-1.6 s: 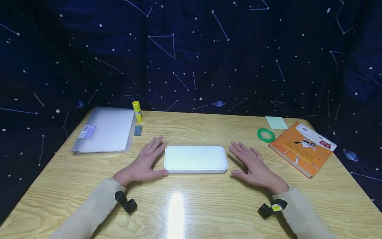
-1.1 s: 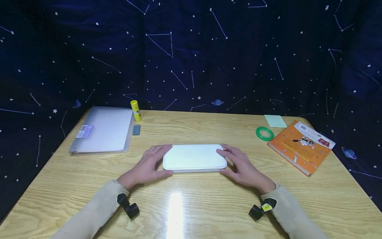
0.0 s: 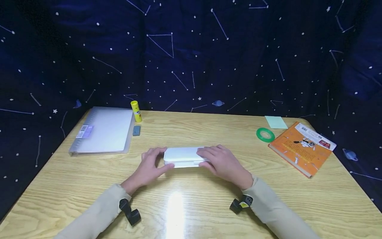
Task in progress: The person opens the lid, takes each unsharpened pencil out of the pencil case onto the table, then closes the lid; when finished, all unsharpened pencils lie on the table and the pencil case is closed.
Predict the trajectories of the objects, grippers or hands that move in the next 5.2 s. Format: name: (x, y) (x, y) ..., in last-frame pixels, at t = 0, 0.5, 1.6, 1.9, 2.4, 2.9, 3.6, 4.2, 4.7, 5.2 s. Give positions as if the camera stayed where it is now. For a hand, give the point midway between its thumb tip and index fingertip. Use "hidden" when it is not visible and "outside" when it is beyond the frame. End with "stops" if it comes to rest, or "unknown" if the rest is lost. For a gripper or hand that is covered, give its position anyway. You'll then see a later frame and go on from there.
red pencil with eraser: hidden hidden hidden hidden hidden hidden (196, 157) (196, 158) (196, 156) (244, 160)
right hand: (201, 158) (203, 158) (205, 138) (203, 129) (201, 124) (205, 130) (203, 158) (203, 158) (208, 155) (250, 161)

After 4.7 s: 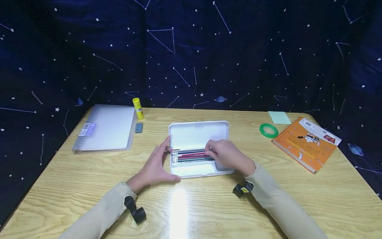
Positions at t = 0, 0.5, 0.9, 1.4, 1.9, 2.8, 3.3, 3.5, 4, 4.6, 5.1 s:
red pencil with eraser: (199, 153) (249, 158) (265, 163) (264, 158) stops
dark blue pencil with eraser: hidden hidden hidden hidden hidden (201, 158) (204, 155) (225, 153) (262, 160) (262, 161) (265, 159)
right hand: (211, 152) (253, 158) (268, 162) (255, 149) (217, 155) (205, 157) (213, 154) (229, 153) (264, 159) (265, 160) (257, 153)

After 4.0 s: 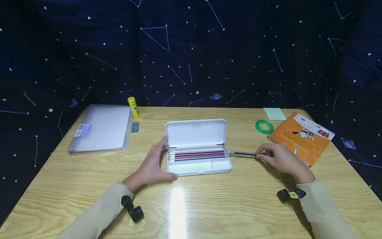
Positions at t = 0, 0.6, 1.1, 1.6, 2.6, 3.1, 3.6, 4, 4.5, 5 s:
red pencil with eraser: hidden hidden hidden hidden (198, 153) (218, 147) (257, 156) (257, 158) (257, 152) (258, 152)
right hand: (259, 156) (261, 156) (252, 149) (220, 152) (207, 151) (229, 149) (267, 158) (268, 157) (265, 150) (241, 146)

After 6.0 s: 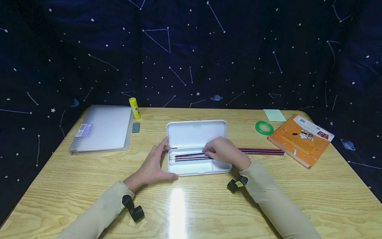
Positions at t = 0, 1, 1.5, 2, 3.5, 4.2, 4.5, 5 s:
dark blue pencil with eraser: (197, 154) (230, 147) (258, 154) (258, 155) (257, 152) stops
red pencil with eraser: (197, 157) (197, 157) (197, 157) (197, 157) (197, 157) (198, 154) (200, 151) (232, 150)
right hand: (208, 153) (241, 149) (270, 155) (270, 153) (216, 154) (205, 154) (209, 152) (241, 152)

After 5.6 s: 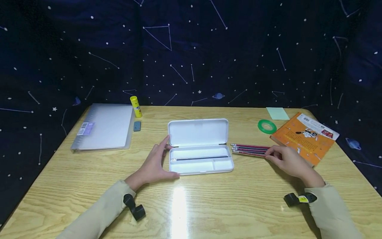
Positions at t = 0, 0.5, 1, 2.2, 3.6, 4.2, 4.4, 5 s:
green pencil with eraser: hidden hidden hidden hidden (202, 149) (241, 154) (251, 156) (260, 159)
right hand: (268, 157) (269, 153) (255, 150) (220, 154) (220, 151) (257, 157) (266, 159) (275, 160)

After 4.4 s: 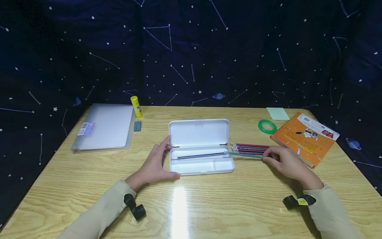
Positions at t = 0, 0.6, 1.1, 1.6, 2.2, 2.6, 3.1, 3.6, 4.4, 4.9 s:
green pencil with eraser: (251, 156) (260, 159) stops
dark blue pencil with eraser: (199, 155) (199, 155) (199, 155) (199, 155) (199, 155) (199, 155) (199, 155) (219, 148) (259, 157) (260, 158)
right hand: (267, 159) (275, 160) (275, 154) (254, 150) (230, 151) (222, 154) (218, 153) (240, 151) (277, 161) (281, 159)

